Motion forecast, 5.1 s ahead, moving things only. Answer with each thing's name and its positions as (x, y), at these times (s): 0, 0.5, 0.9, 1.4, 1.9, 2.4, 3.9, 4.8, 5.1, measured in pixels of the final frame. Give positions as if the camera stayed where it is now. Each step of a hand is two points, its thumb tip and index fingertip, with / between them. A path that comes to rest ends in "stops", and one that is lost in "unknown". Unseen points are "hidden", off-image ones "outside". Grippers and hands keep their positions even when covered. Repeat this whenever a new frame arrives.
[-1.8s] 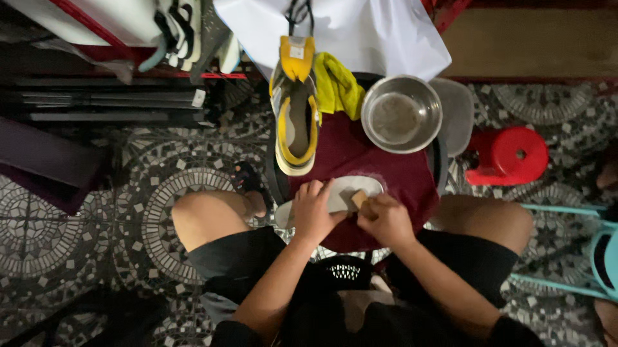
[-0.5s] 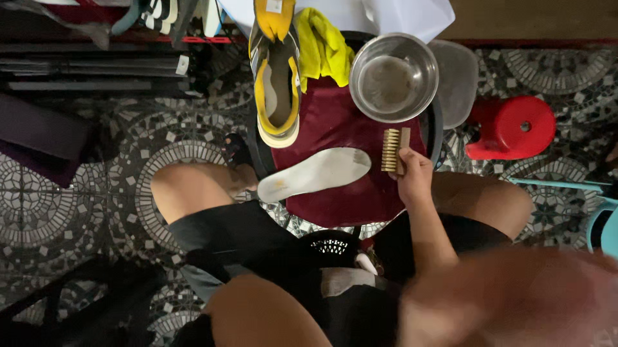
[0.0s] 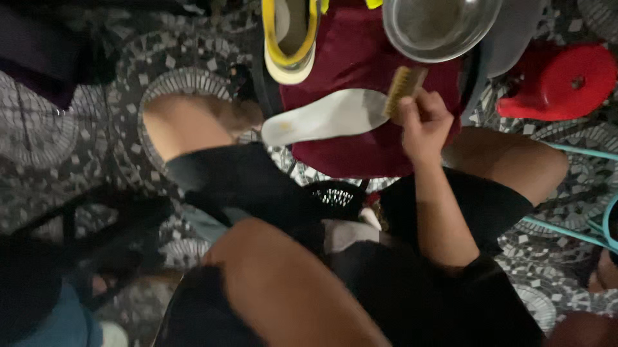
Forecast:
white and green shoe insole: (326, 117) (326, 117) (325, 125) (312, 127) (324, 125) (326, 126) (361, 156) (346, 118) (331, 133)
wooden scrub brush: (406, 93) (377, 108) (355, 114) (355, 116) (426, 97) (451, 96) (493, 101) (459, 97) (467, 73)
right hand: (398, 105)/(401, 117) (370, 113)/(381, 99) (348, 127)/(361, 108) (346, 131)/(358, 118) (433, 97)/(422, 101) (467, 93)/(452, 94) (509, 101)/(487, 95) (481, 97)/(441, 102) (462, 78)/(465, 86)

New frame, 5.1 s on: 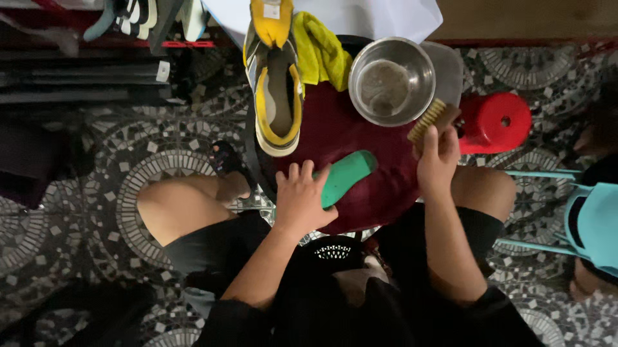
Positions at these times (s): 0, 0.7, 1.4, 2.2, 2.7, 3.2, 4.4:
white and green shoe insole: (330, 185) (317, 191) (318, 191) (318, 190) (318, 190) (318, 191) (325, 189)
wooden scrub brush: (434, 123) (381, 87) (393, 93) (373, 166) (380, 164) (363, 159) (417, 155)
left hand: (333, 213)/(327, 165) (347, 194)/(345, 178) (348, 189)/(350, 173) (349, 185)/(340, 181) (350, 187)/(344, 181) (346, 192)/(339, 187) (338, 181)/(328, 181)
right hand: (431, 128)/(434, 133) (377, 98)/(388, 86) (385, 99)/(401, 96) (364, 180)/(373, 167) (370, 177)/(378, 167) (360, 172)/(365, 166) (426, 154)/(411, 163)

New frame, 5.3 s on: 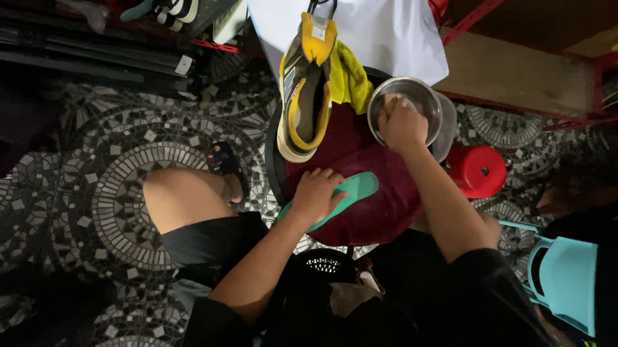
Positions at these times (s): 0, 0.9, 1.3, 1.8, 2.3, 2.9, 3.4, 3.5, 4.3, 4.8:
wooden scrub brush: (394, 108) (403, 108) (410, 112) (420, 114) (425, 119) (419, 116) (392, 152) (365, 178) (377, 181) (385, 177)
right hand: (382, 113)/(404, 103) (395, 111)/(416, 109) (408, 108)/(431, 100) (411, 116)/(433, 109) (419, 117)/(441, 113) (416, 117)/(443, 109) (383, 154)/(401, 151) (364, 181)/(382, 171) (367, 193)/(382, 182) (374, 187)/(389, 180)

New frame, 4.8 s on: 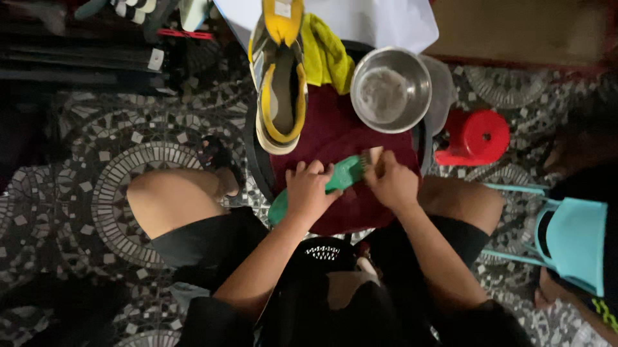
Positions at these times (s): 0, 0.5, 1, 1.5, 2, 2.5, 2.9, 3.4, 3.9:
white and green shoe insole: (319, 188) (319, 188) (319, 189) (316, 187) (321, 188) (322, 178) (329, 181) (342, 182) (350, 189)
wooden scrub brush: (374, 162) (366, 158) (355, 153) (356, 170) (354, 179) (338, 184) (375, 160) (353, 169) (335, 185)
left hand: (338, 193)/(333, 169) (338, 194)/(328, 173) (333, 198)/(321, 185) (332, 197)/(319, 186) (332, 197)/(321, 187) (331, 198)/(320, 189) (335, 198)/(321, 189) (331, 196)/(324, 185) (332, 197)/(324, 185)
right hand: (363, 173)/(378, 164) (357, 173)/(371, 161) (345, 169)/(362, 161) (353, 179)/(368, 170) (354, 184)/(368, 171) (342, 188)/(355, 172) (357, 173)/(375, 165) (346, 179)/(362, 167) (339, 189)/(350, 170)

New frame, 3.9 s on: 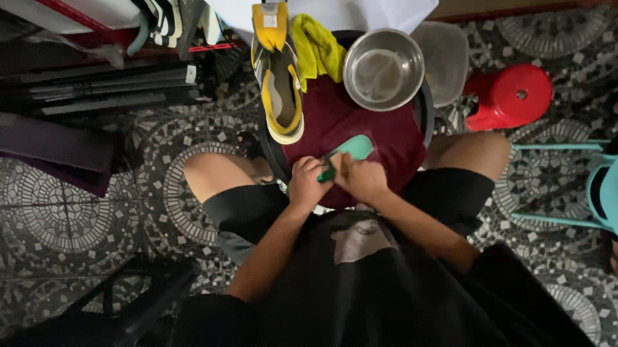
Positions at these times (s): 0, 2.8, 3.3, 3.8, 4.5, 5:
wooden scrub brush: (340, 167) (354, 147) (339, 177) (350, 154) (360, 146) (350, 156)
right hand: (343, 169)/(353, 152) (345, 157)/(358, 146) (335, 180)/(349, 164) (345, 163)/(360, 148) (350, 159)/(365, 145) (347, 164)/(361, 155)

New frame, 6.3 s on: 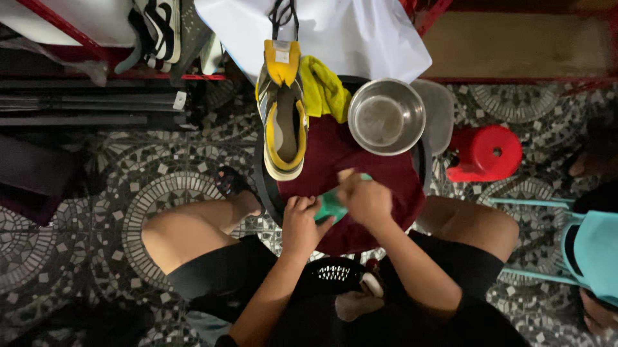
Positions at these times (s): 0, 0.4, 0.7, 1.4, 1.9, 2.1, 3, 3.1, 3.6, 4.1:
wooden scrub brush: (348, 182) (354, 183) (354, 188) (359, 187) (351, 180) (352, 177) (374, 175) (350, 192) (366, 179) (374, 174)
right hand: (343, 189)/(361, 185) (344, 195)/(358, 192) (343, 197)/(358, 193) (355, 194)/(370, 195) (341, 193)/(355, 196) (341, 189)/(355, 192) (362, 185)/(373, 185) (350, 199)/(363, 197) (357, 192)/(372, 186) (361, 188)/(374, 187)

